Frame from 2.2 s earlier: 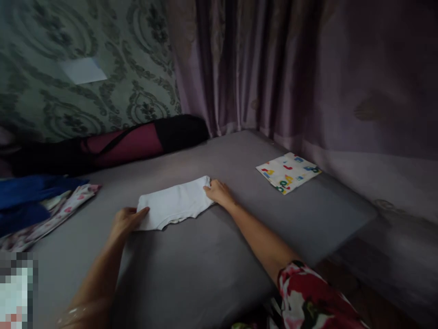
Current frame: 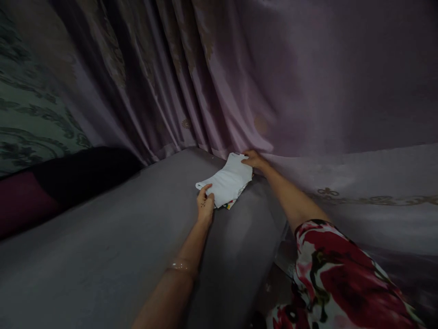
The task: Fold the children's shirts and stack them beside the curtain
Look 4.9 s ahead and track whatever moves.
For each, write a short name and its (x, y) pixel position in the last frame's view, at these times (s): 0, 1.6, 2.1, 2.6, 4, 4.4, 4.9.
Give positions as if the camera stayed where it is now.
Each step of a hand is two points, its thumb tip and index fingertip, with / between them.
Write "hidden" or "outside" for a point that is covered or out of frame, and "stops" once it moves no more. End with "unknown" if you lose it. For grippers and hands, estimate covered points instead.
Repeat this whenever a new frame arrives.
folded white child's shirt: (227, 180) (181, 207) stops
blue Pepsi T-shirt: outside outside outside outside hidden outside (10, 278)
left hand: (213, 196)/(212, 185) outside outside outside unknown

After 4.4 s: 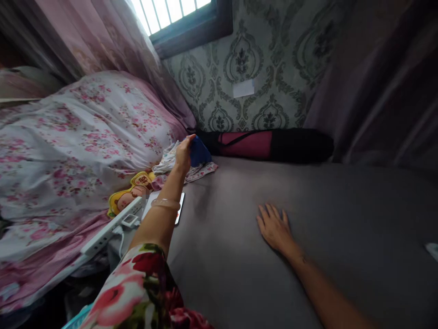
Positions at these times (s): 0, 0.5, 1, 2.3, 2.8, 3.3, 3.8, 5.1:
blue Pepsi T-shirt: (198, 152) (244, 178) (249, 190) (296, 208) (280, 234) (279, 235) (284, 230) (287, 230)
left hand: (188, 137)/(195, 135) (241, 145)/(253, 142) (282, 174)/(301, 180) (250, 172)/(249, 171) (258, 208)/(254, 206) (255, 212)/(252, 203) (253, 198)/(253, 187) (258, 184)/(258, 185)
right hand: (259, 217)/(260, 207) (272, 204)/(271, 193) (285, 199)/(300, 179) (371, 191)/(361, 189) (329, 233)/(325, 232) (309, 222)/(309, 224) (333, 211)/(330, 214) (337, 213)/(333, 212)

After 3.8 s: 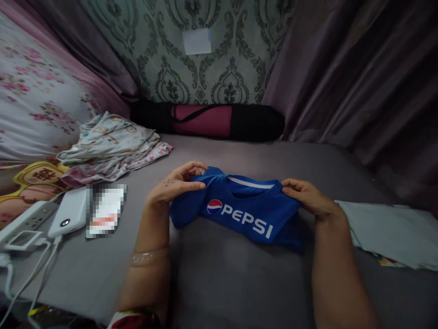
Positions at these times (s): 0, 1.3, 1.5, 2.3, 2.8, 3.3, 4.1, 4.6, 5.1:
blue Pepsi T-shirt: (238, 212) (241, 211) (241, 209) (238, 188) (242, 148) (244, 157) (246, 167) (258, 178) (253, 287)
left hand: (206, 186)/(208, 172) (211, 168)/(213, 169) (210, 163)/(211, 165) (204, 145)/(205, 146) (176, 67)/(185, 69) (198, 92)/(201, 97) (212, 115)/(212, 114) (186, 118)/(195, 98) unknown
right hand: (280, 188)/(277, 189) (283, 190)/(280, 188) (280, 186)/(277, 185) (288, 162)/(283, 163) (329, 88)/(310, 86) (314, 93)/(303, 93) (298, 127)/(290, 123) (437, 122)/(421, 78) unknown

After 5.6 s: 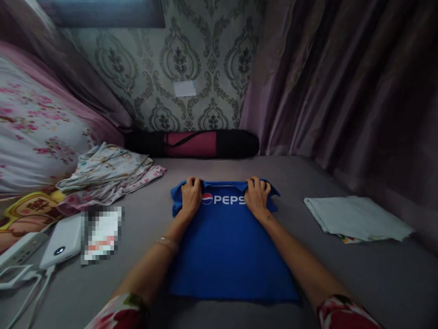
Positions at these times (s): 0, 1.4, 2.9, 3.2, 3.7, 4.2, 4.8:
blue Pepsi T-shirt: (227, 239) (224, 218) (223, 214) (223, 215) (223, 215) (222, 217) (222, 209)
left hand: (199, 184)/(200, 181) (206, 175)/(203, 176) (181, 178)/(178, 179) (178, 177)/(178, 176) (192, 173)/(192, 174) (206, 174)/(205, 174) (204, 171)/(200, 172)
right hand: (250, 189)/(247, 181) (235, 173)/(237, 176) (263, 179)/(262, 180) (262, 179)/(262, 177) (247, 171)/(246, 174) (235, 177)/(234, 175) (236, 170)/(239, 171)

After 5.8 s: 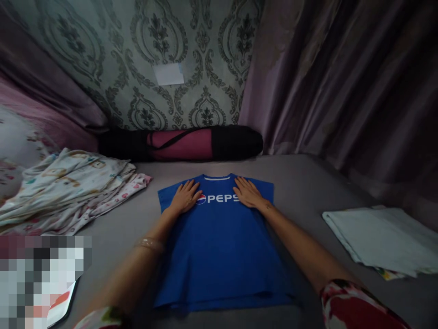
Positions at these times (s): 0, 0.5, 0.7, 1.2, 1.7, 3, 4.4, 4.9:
blue Pepsi T-shirt: (219, 238) (219, 238) (219, 238) (221, 241) (220, 238) (220, 247) (218, 241) (218, 241)
left hand: (201, 192)/(200, 184) (180, 220)/(181, 203) (167, 255)/(166, 232) (164, 308)/(162, 269) (160, 292)/(164, 265) (144, 310)/(158, 297) (164, 254)/(160, 256) (167, 261)/(173, 247)
right hand: (234, 188)/(234, 180) (281, 218)/(279, 204) (287, 244)/(279, 226) (286, 297)/(265, 262) (293, 300)/(264, 266) (305, 305)/(288, 307) (259, 289)/(248, 258) (233, 217)/(234, 206)

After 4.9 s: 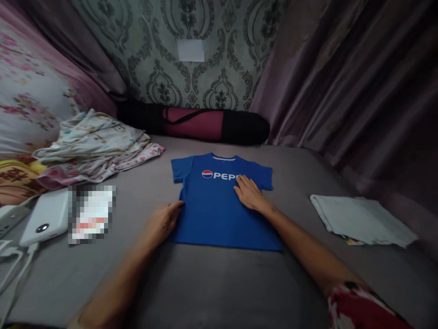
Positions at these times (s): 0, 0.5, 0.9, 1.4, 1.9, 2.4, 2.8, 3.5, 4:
blue Pepsi T-shirt: (222, 203) (222, 203) (222, 203) (218, 201) (218, 202) (217, 197) (218, 197) (212, 196) (212, 196)
left hand: (179, 209)/(183, 202) (180, 210)/(185, 204) (178, 208)/(178, 200) (176, 209)/(174, 210) (176, 213)/(172, 218) (169, 217)/(166, 220) (172, 207)/(170, 212) (192, 224)/(195, 207) (191, 224)/(194, 206)
right hand: (235, 187)/(236, 180) (237, 167)/(241, 162) (229, 164)/(235, 158) (181, 179)/(180, 176) (183, 166)/(182, 168) (178, 174)/(173, 170) (184, 167)/(180, 163) (190, 161)/(196, 156) (197, 167)/(202, 159)

